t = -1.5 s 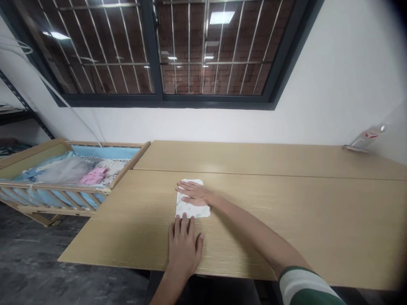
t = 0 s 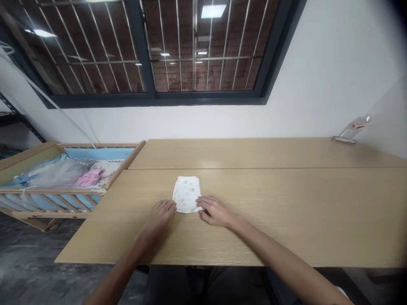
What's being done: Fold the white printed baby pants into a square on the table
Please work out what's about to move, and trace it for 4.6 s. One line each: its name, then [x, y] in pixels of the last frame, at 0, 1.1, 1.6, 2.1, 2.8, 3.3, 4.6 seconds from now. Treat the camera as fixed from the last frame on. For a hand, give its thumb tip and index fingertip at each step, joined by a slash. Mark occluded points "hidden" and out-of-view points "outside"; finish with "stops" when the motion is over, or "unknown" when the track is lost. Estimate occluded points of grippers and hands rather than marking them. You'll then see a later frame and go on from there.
white printed baby pants: [187, 195] [192, 187] [180, 184] [189, 185] [191, 184] [193, 182] [188, 188]
left hand: [173, 210]/[177, 211] [179, 180]/[177, 178] [200, 192]/[193, 179] [193, 193]/[185, 180] [187, 197]/[187, 183] [182, 185]/[181, 180] [198, 219]/[191, 206]
right hand: [202, 210]/[195, 207] [205, 176]/[205, 175] [191, 195]/[188, 181] [194, 190]/[195, 178] [198, 197]/[194, 179] [201, 178]/[202, 169] [185, 210]/[176, 200]

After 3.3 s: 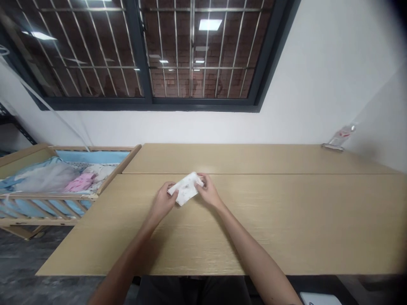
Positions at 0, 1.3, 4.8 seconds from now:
left hand: [177, 190]/[176, 184] [192, 225]/[185, 211] unknown
right hand: [195, 183]/[197, 174] [179, 216]/[170, 205] [116, 304]/[109, 298]

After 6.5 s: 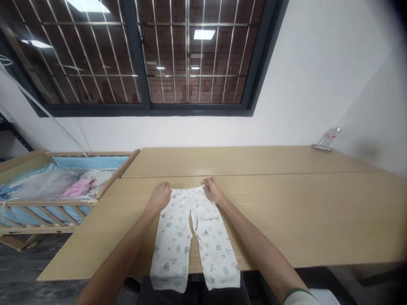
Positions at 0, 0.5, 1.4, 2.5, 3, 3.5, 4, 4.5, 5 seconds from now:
white printed baby pants: [192, 222] [190, 216] [187, 207] [180, 210] [170, 218] [167, 220] [166, 220] [165, 214] [165, 214]
left hand: [170, 189]/[171, 189] [178, 195]/[173, 186] [236, 249]/[226, 244] [211, 234]/[210, 248] [163, 248]/[163, 265] [148, 254]/[148, 267] [142, 260]/[140, 271] [169, 273]/[162, 252] [165, 273]/[167, 251]
right hand: [206, 186]/[203, 183] [203, 187]/[198, 186] [202, 175]/[203, 176] [196, 169]/[198, 168] [177, 172]/[177, 169] [171, 178]/[170, 175] [168, 177]/[168, 176] [145, 252]/[135, 237] [157, 233]/[149, 219]

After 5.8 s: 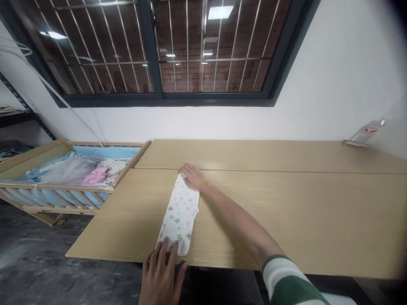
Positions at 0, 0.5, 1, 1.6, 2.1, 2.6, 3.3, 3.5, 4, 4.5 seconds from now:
white printed baby pants: [181, 213] [186, 212] [192, 223] [193, 205] [194, 199] [192, 198] [191, 198] [191, 198] [191, 198] [194, 200]
left hand: [177, 261]/[177, 242] [170, 261]/[174, 251] [164, 273]/[180, 269] [181, 187]/[183, 186] [183, 179]/[184, 179] [201, 228]/[194, 212] [196, 231]/[192, 217] [196, 230]/[192, 214] [196, 231]/[192, 214] [177, 217]/[182, 212]
right hand: [185, 179]/[181, 169] [187, 268]/[182, 253] [206, 272]/[191, 262] [202, 188]/[198, 186] [199, 181]/[196, 181] [195, 181]/[193, 176] [179, 213]/[171, 202] [183, 200]/[176, 189] [185, 189]/[180, 179] [197, 211]/[195, 202]

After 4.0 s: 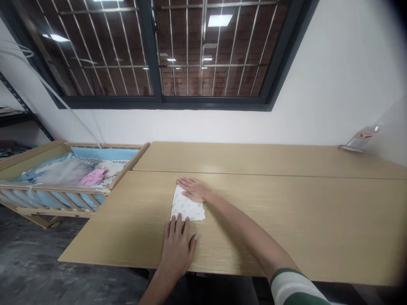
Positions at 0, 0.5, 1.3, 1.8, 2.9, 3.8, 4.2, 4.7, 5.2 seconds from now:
white printed baby pants: [188, 205] [190, 204] [192, 200] [192, 198] [191, 196] [193, 193] [197, 201] stops
left hand: [193, 235]/[189, 218] [174, 220]/[179, 215] [177, 196]/[179, 199] [182, 189]/[178, 184] [191, 200]/[180, 186] [182, 196]/[185, 192] [185, 202]/[183, 199] [187, 209]/[183, 208] [210, 237]/[205, 221]
right hand: [182, 192]/[177, 182] [194, 214]/[192, 205] [202, 192]/[200, 196] [202, 187]/[202, 183] [194, 200]/[197, 186] [204, 199]/[196, 190] [202, 190]/[201, 180] [197, 190]/[198, 187] [187, 227]/[174, 214]

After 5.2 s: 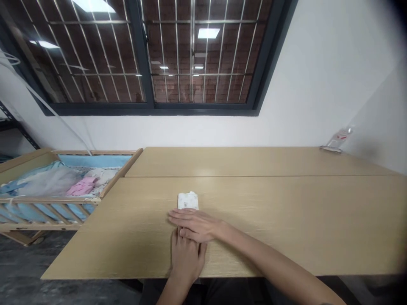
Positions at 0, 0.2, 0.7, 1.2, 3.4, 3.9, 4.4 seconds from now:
white printed baby pants: hidden hidden hidden hidden hidden outside [167, 271]
left hand: [203, 239]/[199, 224] [202, 239]/[197, 224] [203, 237]/[196, 218] [181, 217]/[175, 213] unknown
right hand: [180, 231]/[167, 218] [182, 230]/[170, 219] [185, 204]/[179, 194] [192, 193]/[191, 181] unknown

